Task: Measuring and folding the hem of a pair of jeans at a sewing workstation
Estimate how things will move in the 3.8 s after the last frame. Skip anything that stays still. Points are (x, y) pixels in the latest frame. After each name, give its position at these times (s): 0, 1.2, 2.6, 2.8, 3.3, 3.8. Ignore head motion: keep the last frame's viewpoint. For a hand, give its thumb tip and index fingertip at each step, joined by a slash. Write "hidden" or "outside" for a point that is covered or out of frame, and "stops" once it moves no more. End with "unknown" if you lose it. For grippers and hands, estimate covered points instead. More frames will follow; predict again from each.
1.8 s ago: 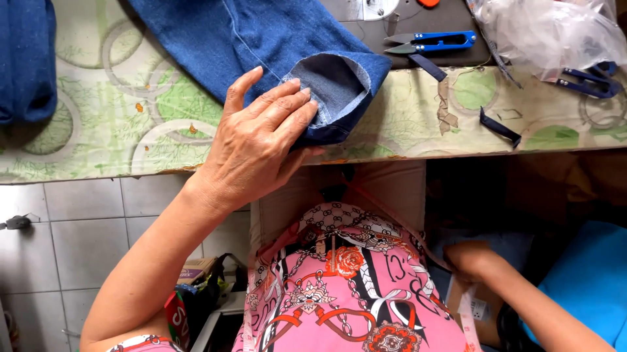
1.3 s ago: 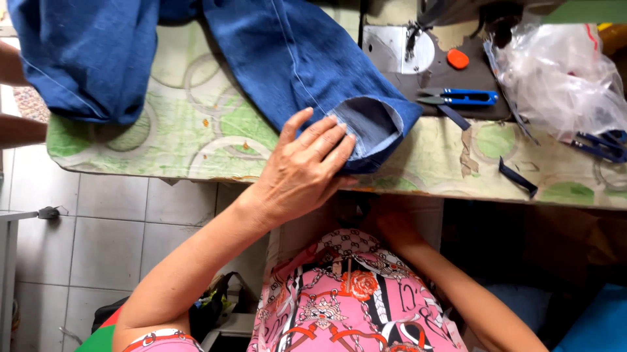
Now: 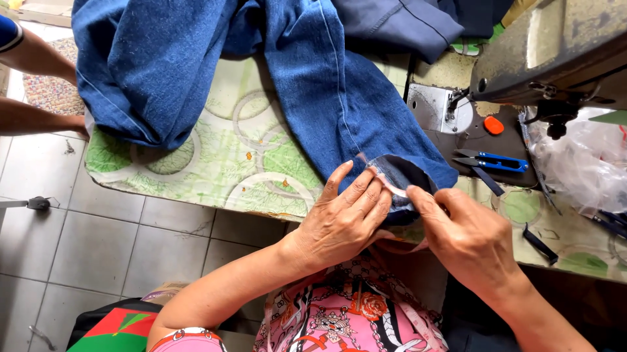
pink measuring tape: (392, 188) (398, 189) (408, 195) stops
orange tailor's chalk: (494, 125) (494, 125) (496, 122) (475, 133) (409, 166) hidden
right hand: (433, 198)/(410, 187) (417, 206)/(402, 189) (495, 126)/(495, 121) (469, 155)/(472, 140) (419, 165)/(405, 163) (410, 164)/(397, 171)

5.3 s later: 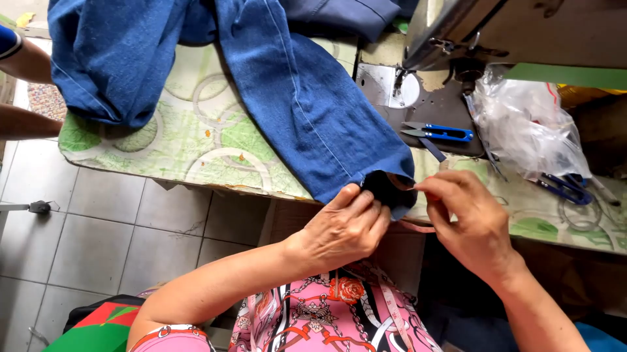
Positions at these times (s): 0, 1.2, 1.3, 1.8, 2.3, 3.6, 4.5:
blue denim jeans: (279, 73) (299, 91) (299, 91) (300, 93) (296, 91) (292, 94) (278, 86)
pink measuring tape: (407, 188) (405, 218) (405, 218) (405, 221) (410, 222) (399, 315) (399, 315)
orange tailor's chalk: hidden (432, 228) (431, 228) (427, 231) hidden (435, 95) (437, 93)
left hand: (384, 218)/(384, 210) (396, 226)/(398, 215) (392, 228)/(399, 213) (395, 223)/(397, 210) (394, 224)/(397, 215) (382, 196)/(386, 187) (347, 172)/(350, 171)
right hand: (428, 192)/(415, 185) (438, 235)/(426, 237) (435, 235)/(424, 238) (435, 243)/(422, 239) (415, 203)/(408, 198) (442, 93)/(438, 90) (368, 155)/(358, 155)

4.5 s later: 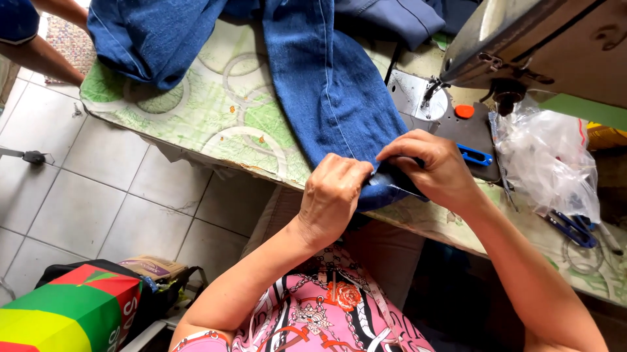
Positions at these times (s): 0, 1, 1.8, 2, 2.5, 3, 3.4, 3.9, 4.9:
blue denim jeans: (315, 73) (317, 67) (318, 69) (318, 69) (318, 70) (322, 70) (334, 64) (329, 70) (316, 70)
red-headed sewing pin: hidden hidden hidden hidden hidden hidden outside outside (394, 178)
left hand: (367, 171)/(370, 170) (367, 180)/(358, 165) (364, 178)/(368, 172) (366, 178)/(369, 182) (378, 187)/(369, 188) (377, 186)/(381, 183) (375, 190)/(380, 186) (378, 185)/(377, 181) (375, 181)/(375, 178)
right hand: (389, 159)/(380, 157) (378, 171)/(379, 159) (388, 168)/(384, 170) (391, 164)/(387, 174) (397, 184)/(392, 186) (392, 188)/(395, 183) (405, 188)/(400, 182) outside (400, 183)/(397, 177)

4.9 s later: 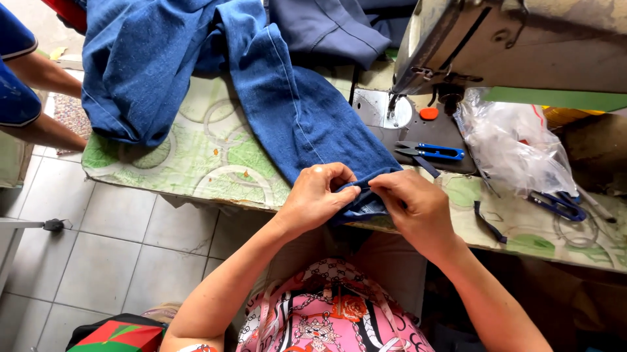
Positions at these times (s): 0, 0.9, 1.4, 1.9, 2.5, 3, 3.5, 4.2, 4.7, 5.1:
blue denim jeans: (279, 103) (280, 99) (281, 95) (283, 96) (289, 79) stops
blue thread snips: (432, 152) (432, 152) (432, 152) (405, 150) (470, 156) stops
red-headed sewing pin: (370, 186) (368, 190) (367, 193) (354, 152) stops
left hand: (354, 191)/(354, 188) (360, 195)/(362, 187) (356, 196)/(359, 189) (370, 210)/(370, 197) (351, 150)/(355, 110) (329, 110)/(336, 101) (348, 187)/(345, 190) (344, 183)/(355, 179) (350, 188)/(357, 181) (340, 195)/(345, 189)
right hand: (375, 189)/(371, 185) (376, 191)/(364, 189) (370, 194)/(369, 192) (409, 158)/(404, 151) (415, 187)/(384, 181) (396, 189)/(367, 178) (369, 186)/(363, 181) (381, 171)/(389, 172) (367, 183)/(360, 181) (367, 182)/(362, 178)

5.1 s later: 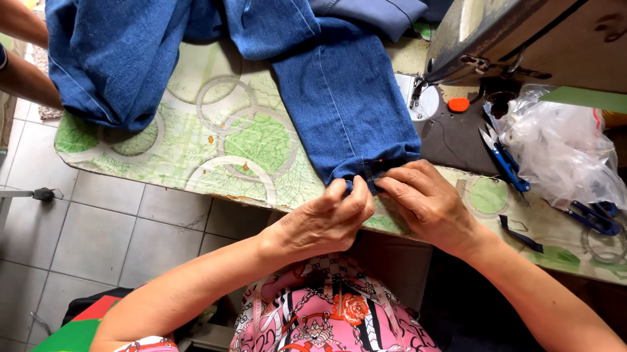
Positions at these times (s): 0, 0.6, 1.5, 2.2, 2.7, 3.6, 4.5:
blue denim jeans: (296, 57) (293, 55) (292, 55) (277, 58) (276, 49) (263, 37) (270, 44)
left hand: (354, 205)/(359, 197) (349, 182)/(348, 183) (342, 190)/(360, 174) (390, 227)/(381, 180) (370, 204)/(374, 177) (370, 205)/(377, 176) (374, 203)/(380, 175)
right hand: (384, 188)/(379, 184) (376, 182)/(375, 173) (381, 169)/(390, 160) (385, 134)/(386, 136) (410, 139)/(406, 126) (419, 125)/(415, 117) (446, 127)/(428, 118)

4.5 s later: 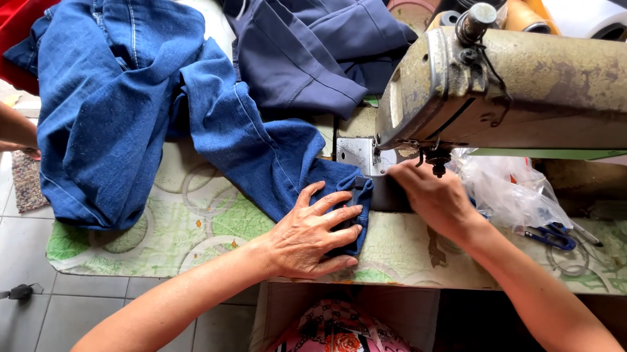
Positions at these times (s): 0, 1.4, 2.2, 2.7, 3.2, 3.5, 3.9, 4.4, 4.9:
blue denim jeans: (245, 139) (235, 131) (237, 128) (237, 132) (236, 131) (235, 127) (234, 125) (240, 118) (251, 133)
left hand: (357, 261)/(357, 233) (380, 207)/(378, 181) (378, 195)/(379, 173) (376, 196)/(375, 176) (374, 195)/(372, 176) (362, 170)/(372, 156) (358, 163)/(366, 162) (360, 183)/(356, 172) (372, 240)/(370, 237)
right hand: (408, 178)/(391, 172) (402, 188)/(382, 172) (398, 185)/(381, 162) (401, 180)/(380, 164) (401, 181)/(381, 163) (404, 182)/(382, 160) (406, 183)/(381, 161) stops

